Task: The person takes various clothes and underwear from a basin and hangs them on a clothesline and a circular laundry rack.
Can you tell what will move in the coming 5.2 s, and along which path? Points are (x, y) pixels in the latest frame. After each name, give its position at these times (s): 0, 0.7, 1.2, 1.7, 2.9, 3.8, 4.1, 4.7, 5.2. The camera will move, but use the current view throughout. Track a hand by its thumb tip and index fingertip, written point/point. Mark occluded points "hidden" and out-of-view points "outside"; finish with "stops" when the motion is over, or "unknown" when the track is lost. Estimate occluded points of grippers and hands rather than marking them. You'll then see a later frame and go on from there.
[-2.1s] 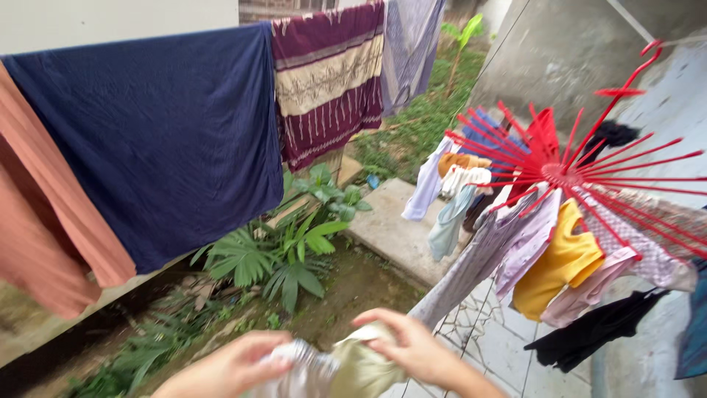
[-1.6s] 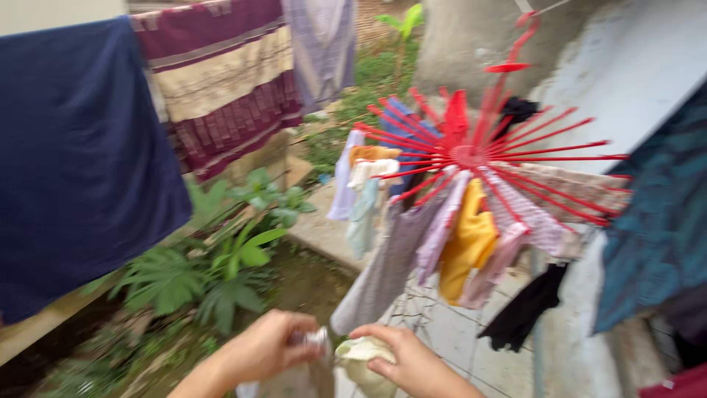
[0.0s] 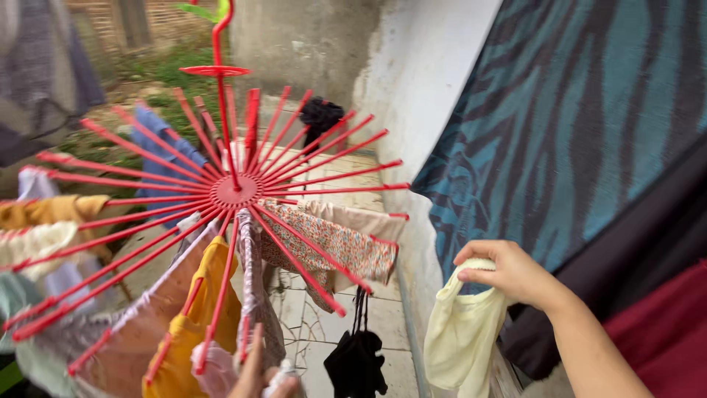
red circular laundry rack: (234, 190) (241, 267) (241, 267) (241, 267) (211, 220) (230, 213) (241, 224) (240, 216) (240, 216)
pale yellow undershirt: (464, 332) (364, 339) (335, 340) hidden outside stops
off-white underwear with small flowers: (282, 381) (328, 391) outside (376, 387) (283, 311) (224, 305) (181, 314) (117, 347) (117, 347)
right hand: (459, 278)/(459, 270) (375, 277)/(368, 274) (327, 261)/(318, 252) (379, 359)/(358, 342) (284, 256)/(275, 259) (256, 308)/(248, 284) (165, 349)/(147, 349) outside outside/(229, 388)

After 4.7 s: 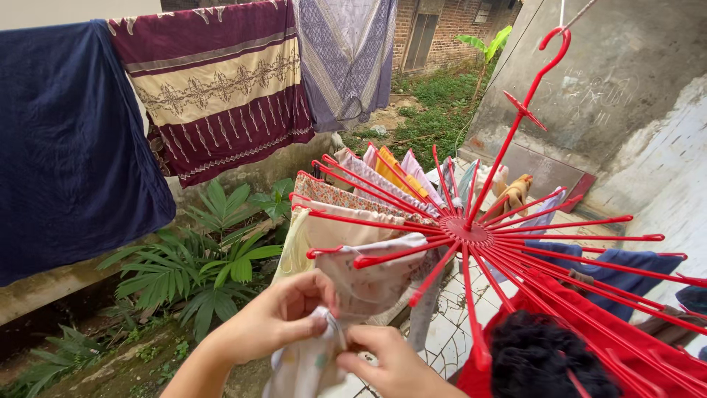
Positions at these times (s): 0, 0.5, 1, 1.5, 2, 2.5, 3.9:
white underwear with pastel dots: (307, 359) (413, 381) (398, 371) (429, 316) (396, 313) (403, 301) (385, 329)
left hand: (326, 329)/(329, 309) (407, 376)/(404, 366) (395, 335)/(390, 330) (396, 283)/(396, 274) (362, 273)/(373, 275) (361, 335)/(375, 318) (360, 319)/(339, 320)
right hand: (344, 363)/(344, 329) (438, 378)/(424, 349) (425, 387)/(433, 376) (427, 274)/(439, 276) (423, 297)/(407, 288) (411, 257)/(412, 254) (354, 323)/(349, 312)

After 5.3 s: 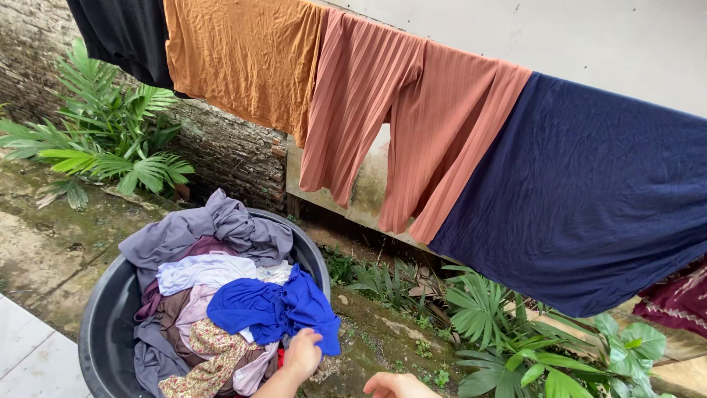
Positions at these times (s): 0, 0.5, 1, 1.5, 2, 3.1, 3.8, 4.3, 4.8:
royal blue camisole: (276, 310) (340, 322) (418, 267) (423, 330) outside outside outside hidden hidden
left hand: (321, 346)/(324, 333) (358, 304)/(363, 292) (357, 265)/(361, 259) (377, 234)/(378, 233) (482, 252)/(485, 269) outside outside outside outside
right hand: (375, 397)/(367, 391) (364, 294)/(361, 291) (441, 218)/(430, 225) (583, 350)/(574, 348) outside outside unknown

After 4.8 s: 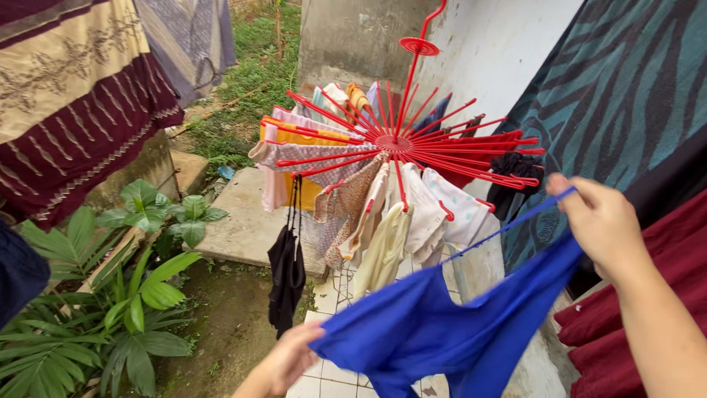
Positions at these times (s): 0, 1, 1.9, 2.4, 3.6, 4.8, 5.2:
royal blue camisole: (453, 326) (430, 319) (437, 329) (480, 306) (428, 300) (470, 299) (474, 295)
left hand: (325, 334)/(334, 326) (391, 309)/(386, 298) (367, 302)/(366, 314) (438, 262)/(448, 281) (328, 233)/(357, 252) (430, 307)/(411, 287) (487, 282)/(487, 280)
right hand: (553, 185)/(549, 190) (544, 276)/(553, 294) (536, 313)/(482, 303) (492, 299)/(463, 266) (510, 292)/(496, 278) (525, 246)/(519, 240) (498, 261)/(485, 264)

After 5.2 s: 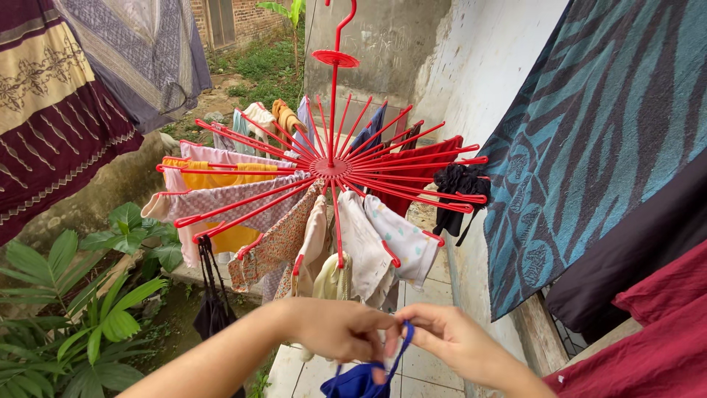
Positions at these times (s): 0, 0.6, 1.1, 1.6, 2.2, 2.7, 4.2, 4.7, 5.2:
red circular laundry rack: (330, 168) (335, 165) (329, 165) (336, 169) (356, 160) stops
royal blue camisole: (359, 383) (440, 345) (414, 312) (291, 383) (293, 338) stops
left hand: (376, 368)/(382, 362) (402, 305)/(399, 286) (334, 302)/(329, 290) (264, 286)/(271, 262) outside outside unknown
right hand: (407, 331)/(396, 332) (463, 255)/(461, 249) (407, 232)/(402, 230) (325, 302)/(314, 315) outside/(212, 363) outside unknown

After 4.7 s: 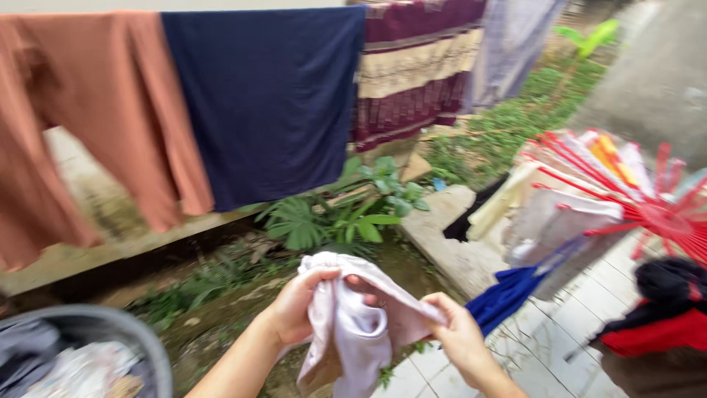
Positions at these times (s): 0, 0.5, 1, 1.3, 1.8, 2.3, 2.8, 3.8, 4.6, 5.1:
red circular laundry rack: (657, 216) (657, 216) (657, 216) (669, 214) (649, 201) (649, 206) (660, 216) (657, 204) (685, 191) (685, 191)
pale pink underwear: (392, 310) (611, 355) outside outside (629, 264) (593, 235) (585, 217) (616, 210) outside outside
pale lavender garment: (356, 337) (445, 357) (569, 358) (581, 327) (550, 301) (506, 272) (483, 247) (490, 251) (504, 242) (548, 295)
left hand: (333, 271)/(352, 284) (460, 317)/(459, 338) (626, 335)/(625, 324) (624, 293)/(607, 275) (563, 248)/(572, 263) (521, 223)/(527, 240) (506, 204)/(510, 218) (518, 198)/(520, 208) (531, 213)/(537, 204) (550, 284)/(557, 263)
right hand: (421, 326)/(415, 312) (670, 365)/(647, 356) outside/(703, 373) (676, 300)/(662, 301) (604, 273)/(601, 273) (611, 229)/(612, 231) (576, 232)/(570, 229) (594, 231)/(582, 224) (563, 209)/(555, 178) (629, 262)/(607, 248)

